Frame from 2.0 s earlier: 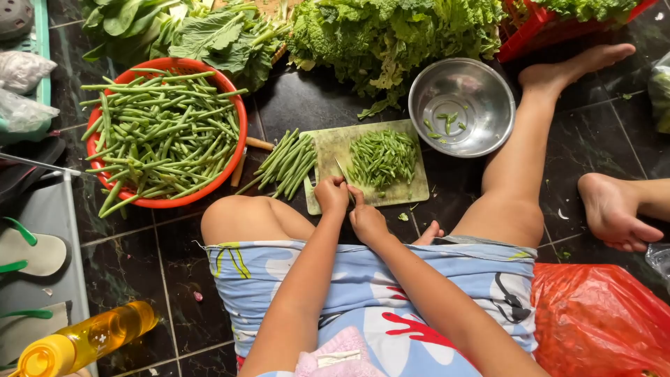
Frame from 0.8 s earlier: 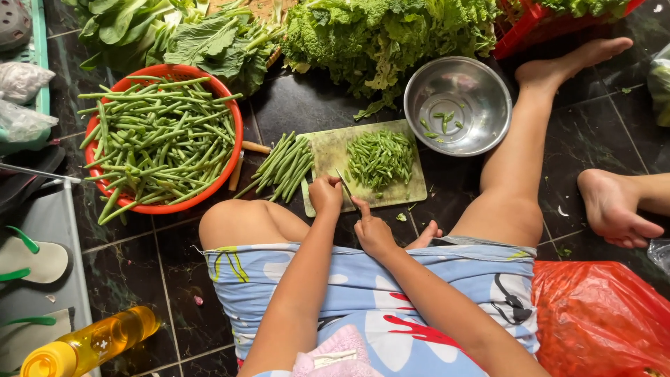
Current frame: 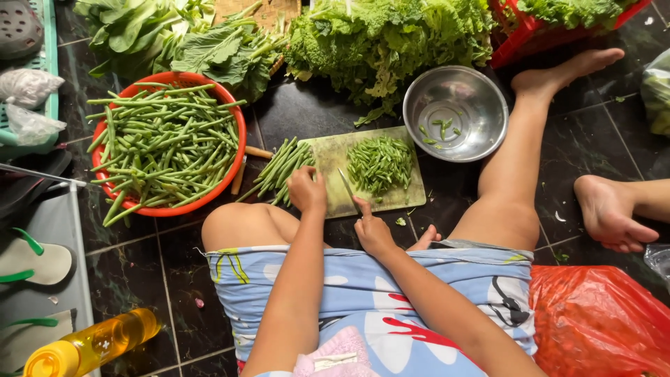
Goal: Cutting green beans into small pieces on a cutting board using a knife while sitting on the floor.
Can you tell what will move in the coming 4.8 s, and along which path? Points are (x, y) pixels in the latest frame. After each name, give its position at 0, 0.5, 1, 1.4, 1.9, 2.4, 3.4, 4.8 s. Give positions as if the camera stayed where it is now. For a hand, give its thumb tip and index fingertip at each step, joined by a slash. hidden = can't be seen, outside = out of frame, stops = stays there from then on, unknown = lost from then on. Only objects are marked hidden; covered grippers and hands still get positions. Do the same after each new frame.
small bunch of green beans: hidden (307, 173) (327, 180) (324, 182) (322, 186) (333, 181) stops
left hand: (319, 176)/(314, 172) (310, 185)/(302, 175) (330, 188)/(321, 181) (329, 190)/(319, 187) (330, 197)/(324, 196) (335, 188)/(334, 186) (338, 185)/(335, 183) (340, 185)/(335, 187)

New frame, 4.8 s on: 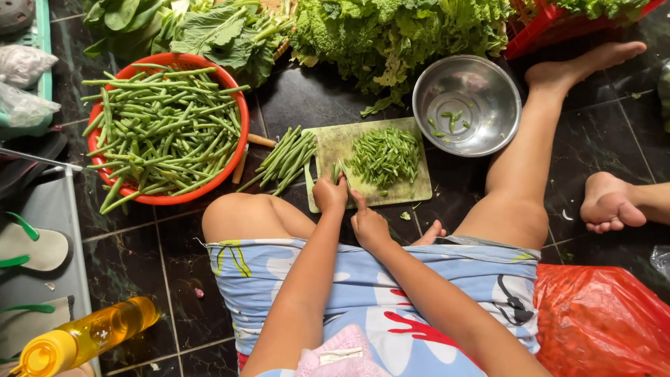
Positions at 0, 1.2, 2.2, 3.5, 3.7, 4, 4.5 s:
right hand: (357, 214)/(354, 189) (362, 218)/(357, 195) (363, 208)/(361, 187) (366, 220)/(364, 198) (364, 208)/(361, 188) (368, 213)/(365, 192) (361, 210)/(359, 188)

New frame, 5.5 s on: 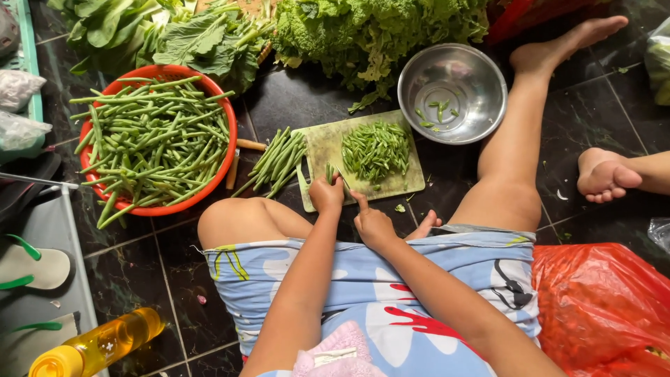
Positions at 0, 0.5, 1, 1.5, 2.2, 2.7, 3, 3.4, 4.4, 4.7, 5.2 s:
small kitchen knife: (345, 185) (344, 182) (344, 182) (351, 176) (354, 174) (346, 182) (345, 182) (341, 176) (341, 181) (340, 178) (345, 185)

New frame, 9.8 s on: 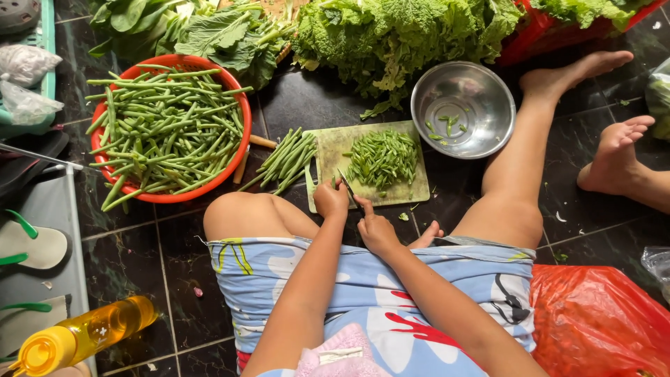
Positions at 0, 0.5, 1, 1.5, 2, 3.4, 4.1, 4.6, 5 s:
small kitchen knife: (348, 186) (344, 177) (348, 187) (345, 179) (348, 187) (361, 182) (363, 183) (363, 188) (359, 183)
right hand: (362, 221)/(356, 198) (356, 207)/(352, 187) (364, 217)/(358, 196) (357, 208)/(353, 188) (364, 220)/(358, 199) (372, 213)/(369, 191) (372, 213)/(369, 191) (373, 218)/(370, 195) (367, 211)/(366, 189)

